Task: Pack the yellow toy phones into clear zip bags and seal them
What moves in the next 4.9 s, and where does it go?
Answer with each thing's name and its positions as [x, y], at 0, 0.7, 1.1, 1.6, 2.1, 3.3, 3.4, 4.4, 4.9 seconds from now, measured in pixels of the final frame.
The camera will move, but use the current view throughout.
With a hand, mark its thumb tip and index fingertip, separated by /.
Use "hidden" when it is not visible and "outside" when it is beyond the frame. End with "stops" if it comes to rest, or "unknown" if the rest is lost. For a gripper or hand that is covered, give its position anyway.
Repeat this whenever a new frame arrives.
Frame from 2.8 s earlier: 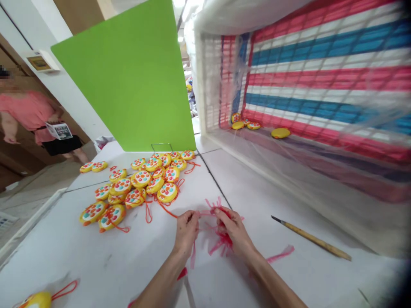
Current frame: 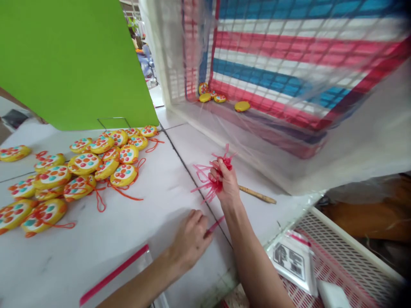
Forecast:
bunch of pink plastic strips: [218, 174] [200, 183] [187, 190] [175, 204] [179, 213] [184, 202] [185, 203] [169, 205] [195, 181]
single pink plastic strip: [215, 225] [218, 219] [186, 211] hidden hidden hidden hidden hidden hidden
left hand: [209, 228]/[210, 230] [203, 229]/[206, 233] [168, 213]/[171, 217] [149, 200]/[151, 203] [161, 211]/[172, 194] [153, 185]/[159, 181] [173, 191]/[181, 192] [152, 208]/[155, 211] [178, 193]/[184, 197]
right hand: [217, 158]/[221, 166] [190, 173]/[193, 178] [178, 187]/[179, 192] [165, 207]/[166, 210] [169, 211]/[171, 214] [175, 187]/[181, 191] [177, 185]/[183, 191] [159, 208]/[167, 213] [185, 178]/[192, 186]

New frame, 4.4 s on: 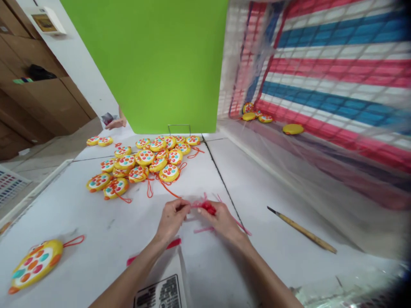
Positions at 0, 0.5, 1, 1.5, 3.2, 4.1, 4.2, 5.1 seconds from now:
bunch of pink plastic strips: [207, 209] [235, 194] [211, 212] [212, 218] hidden outside outside outside
left hand: [192, 206]/[193, 210] [214, 201]/[219, 206] [194, 200]/[201, 195] [199, 212]/[204, 217] unknown
right hand: [200, 208]/[204, 215] [226, 188]/[231, 198] [204, 210]/[212, 217] [200, 209]/[206, 219] outside outside outside outside

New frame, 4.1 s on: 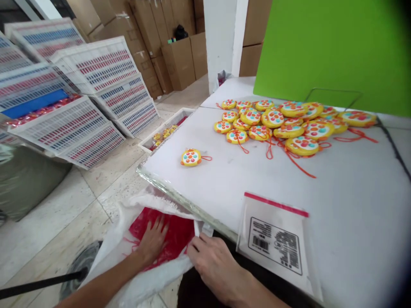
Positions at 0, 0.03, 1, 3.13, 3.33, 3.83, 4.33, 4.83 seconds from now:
bunch of pink plastic strips: [149, 240] [149, 243] [144, 253] hidden hidden hidden hidden hidden
yellow toy phone with orange cord: hidden hidden hidden hidden hidden [245, 120] [287, 155] [315, 185]
white sack of red scraps: [151, 248] [151, 249] [148, 261] hidden hidden hidden hidden hidden
left hand: [164, 238]/[168, 225] [164, 239]/[167, 226] [155, 241]/[157, 232] [206, 175]/[203, 173] [237, 147]/[231, 144] [259, 116]/[249, 112] [302, 146]/[286, 140] [328, 177]/[310, 167]
right hand: [197, 261]/[192, 262] [197, 261]/[192, 263] [203, 270]/[198, 274] unknown

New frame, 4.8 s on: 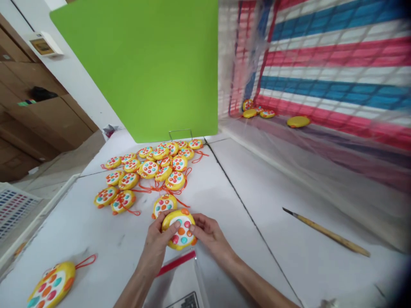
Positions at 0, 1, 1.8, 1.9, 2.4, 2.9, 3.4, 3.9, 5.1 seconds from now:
yellow toy phone with orange cord: [180, 229] [184, 240] [184, 228] [184, 228] hidden hidden hidden hidden [200, 225]
yellow toy phone with orange cord: [113, 163] [113, 163] [113, 163] [113, 163] [113, 163] [113, 163] [117, 164] [123, 172] hidden
left hand: [178, 222]/[175, 211] [184, 234]/[184, 226] [112, 210]/[101, 207] [112, 201]/[103, 198] [113, 200]/[101, 196] [113, 200]/[102, 196] [113, 199]/[100, 197] [112, 200]/[111, 197] outside
right hand: [190, 226]/[185, 222] [188, 237]/[184, 230] [191, 191]/[191, 184] [174, 174]/[175, 167] [150, 164]/[152, 159] [95, 188]/[100, 177] [117, 170]/[115, 165] [128, 175]/[123, 171] [203, 221]/[201, 218]

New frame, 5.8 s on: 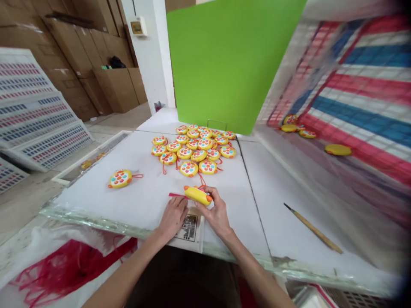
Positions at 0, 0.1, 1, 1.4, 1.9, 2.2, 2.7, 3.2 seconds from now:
clear zip bag with red strip: [187, 222] [187, 222] [187, 222] [184, 223] [179, 219] [178, 219] [183, 223] [184, 222]
yellow toy phone with orange cord: [198, 195] [196, 199] [202, 201] [200, 188] [197, 197] [196, 197] [192, 226] [193, 228]
left hand: [188, 208]/[191, 202] [187, 208]/[191, 201] [182, 209]/[184, 190] [184, 205]/[189, 206] [177, 200]/[181, 201] [174, 192]/[177, 197] [181, 193]/[183, 198] [182, 197]/[189, 200]
right hand: [198, 203]/[202, 194] [197, 205]/[200, 195] [200, 195]/[202, 190] [199, 187]/[198, 184] [197, 194]/[198, 188] [197, 194]/[198, 185] [194, 200]/[194, 206] [186, 193]/[185, 197]

